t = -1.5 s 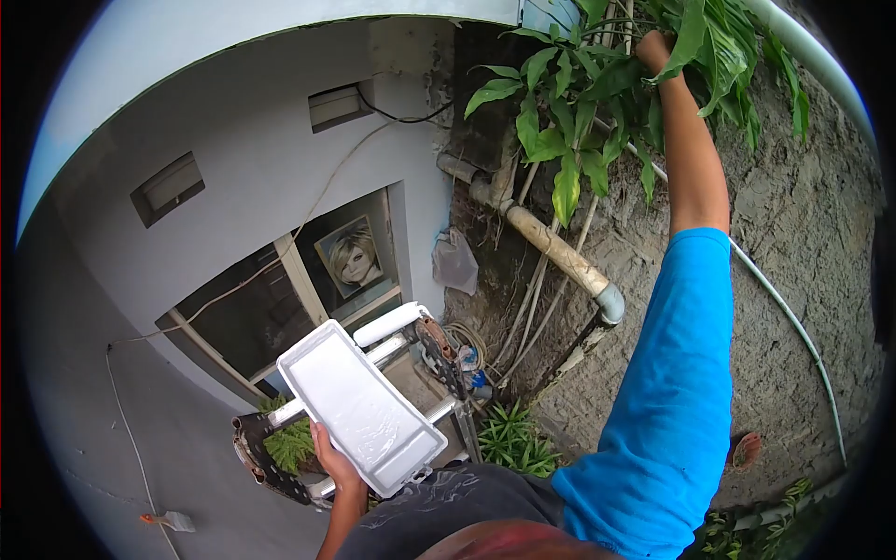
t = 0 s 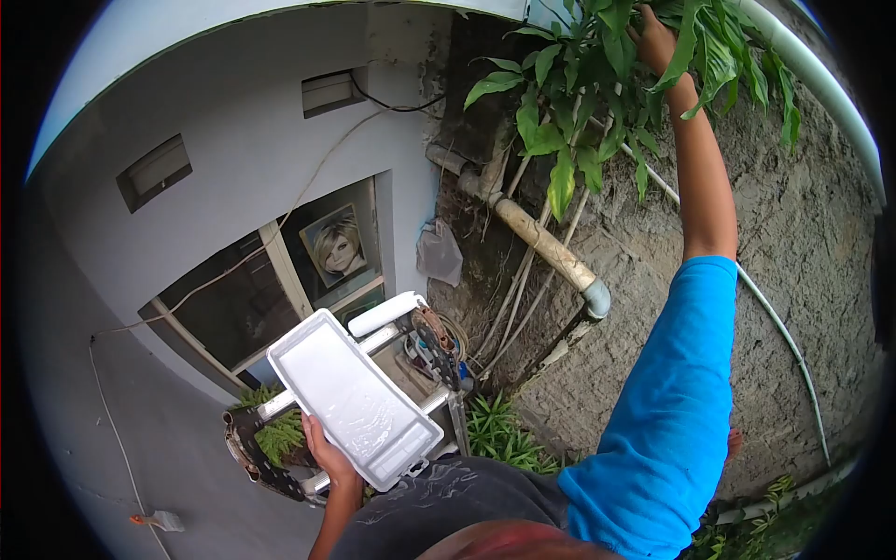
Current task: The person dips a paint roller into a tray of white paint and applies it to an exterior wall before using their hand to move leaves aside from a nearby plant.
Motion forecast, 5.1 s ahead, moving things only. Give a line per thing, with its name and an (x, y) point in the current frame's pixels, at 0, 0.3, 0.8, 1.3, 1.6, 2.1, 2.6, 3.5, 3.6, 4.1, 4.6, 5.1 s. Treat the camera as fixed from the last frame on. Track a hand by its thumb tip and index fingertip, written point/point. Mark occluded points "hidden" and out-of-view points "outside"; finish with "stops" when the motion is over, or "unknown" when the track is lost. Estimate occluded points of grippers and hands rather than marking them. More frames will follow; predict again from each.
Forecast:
leafy green climbing vine: (620, 67) (618, 67) (617, 67) (607, 73) (596, 75) (600, 65) (618, 74) (618, 63) (619, 64) (616, 61) (594, 74) (601, 60)
right hand: (631, 22)/(635, 2) (637, 30)/(647, 15) (645, 20)/(654, 13) (582, 16)/(573, 11) outside (592, 1)/outside (671, 58)/(662, 53) (686, 68)/(681, 53) (696, 64)/(684, 48) (718, 61)/(699, 46) (552, 7)/outside outside

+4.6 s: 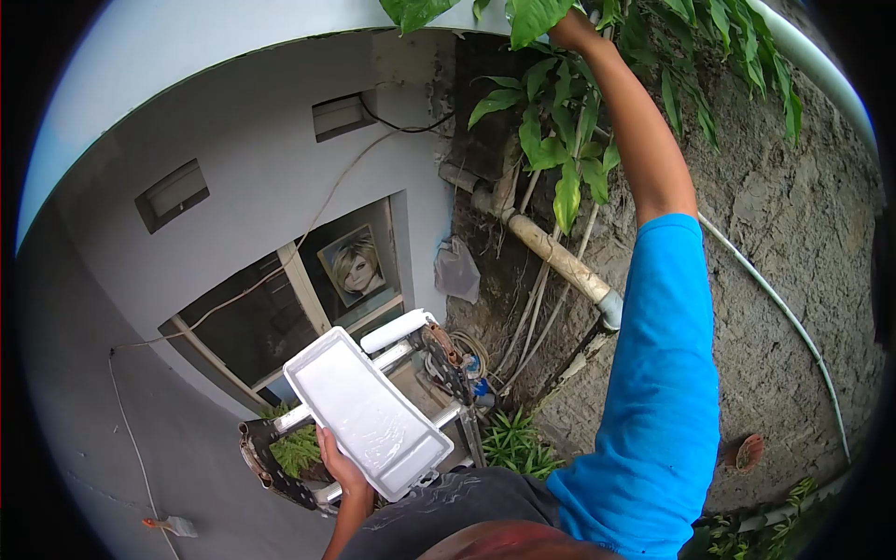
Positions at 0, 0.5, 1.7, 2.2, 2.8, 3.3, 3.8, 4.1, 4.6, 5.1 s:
leafy green climbing vine: (591, 84) (598, 69) (603, 70) (603, 71) (592, 92) (594, 103) (592, 108) (597, 110) (588, 114) (572, 116)
right hand: (543, 20)/(539, 4) outside outside outside (603, 72)/(598, 61) (622, 131)/(628, 121) (626, 135)/(634, 128) (656, 130)/(661, 122) (635, 149)/(636, 145) (599, 128)/(606, 119)

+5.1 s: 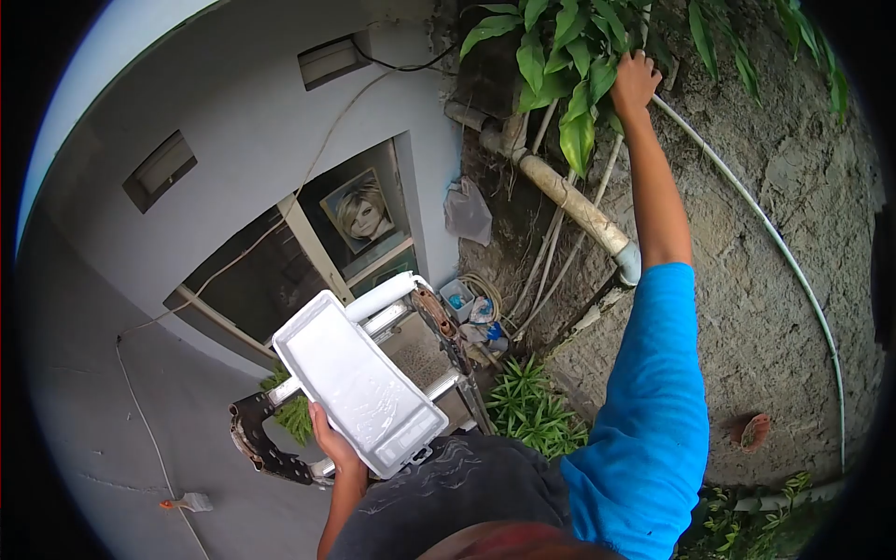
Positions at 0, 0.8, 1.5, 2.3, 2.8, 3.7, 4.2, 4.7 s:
right hand: (621, 64)/(629, 55) (592, 42)/(588, 38) (613, 67)/(621, 67) (600, 69)/(593, 62) (589, 80)/(580, 80) (604, 83)/(597, 70) (588, 67)/(582, 57) (602, 90)/(630, 87)

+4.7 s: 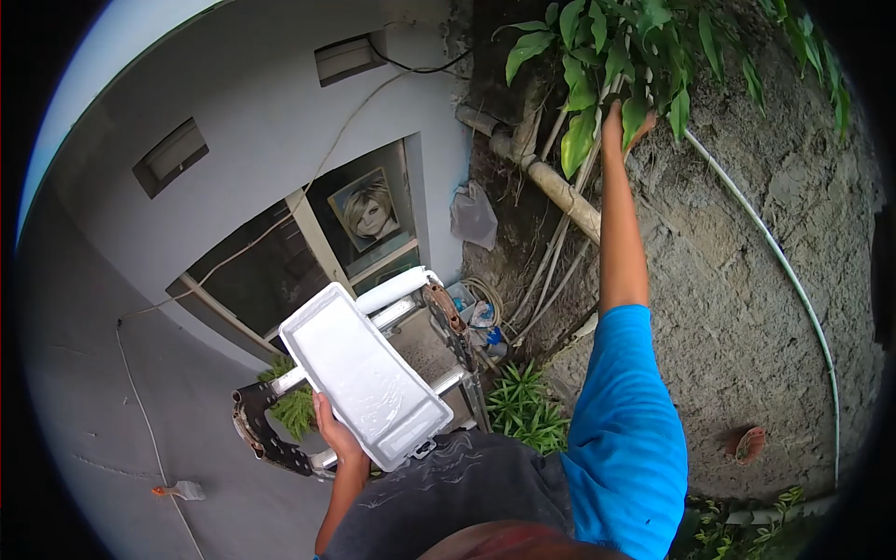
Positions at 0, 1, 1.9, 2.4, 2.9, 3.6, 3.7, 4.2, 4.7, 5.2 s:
leafy green climbing vine: (619, 59) (608, 68) (608, 68) (604, 0) (652, 20) (653, 29) (653, 30) (652, 35) (635, 35) (639, 33)
right hand: (614, 101)/(641, 99) (464, 305)/(451, 304) (566, 78)/(557, 55) unknown

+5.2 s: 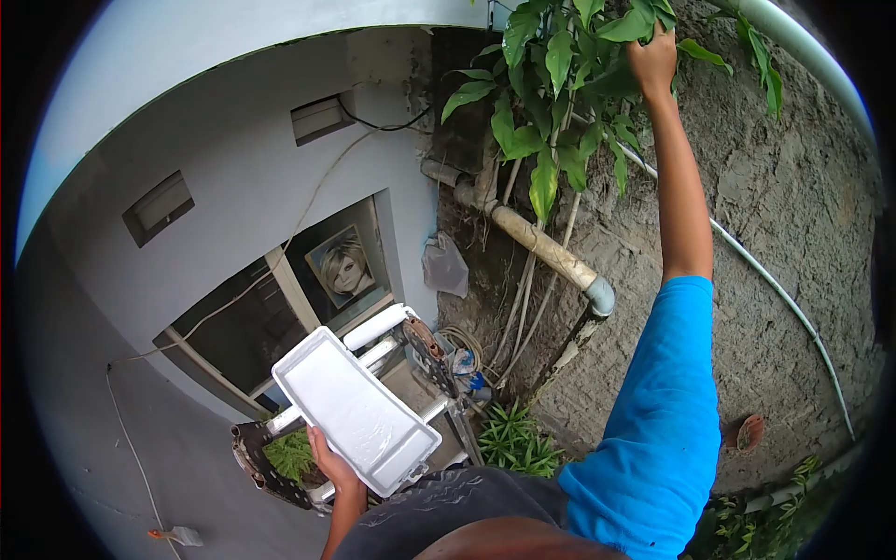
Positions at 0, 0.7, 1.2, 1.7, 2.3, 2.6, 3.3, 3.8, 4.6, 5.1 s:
leafy green climbing vine: (577, 73) (552, 63) (534, 55) (579, 62) (587, 65) (580, 67) (566, 76) (562, 72) (553, 68) (566, 71)
right hand: (626, 26)/(650, 17) outside outside outside outside outside outside/(630, 23) (609, 6)/(618, 20) (601, 9)/(599, 19) (619, 4)/(624, 7)

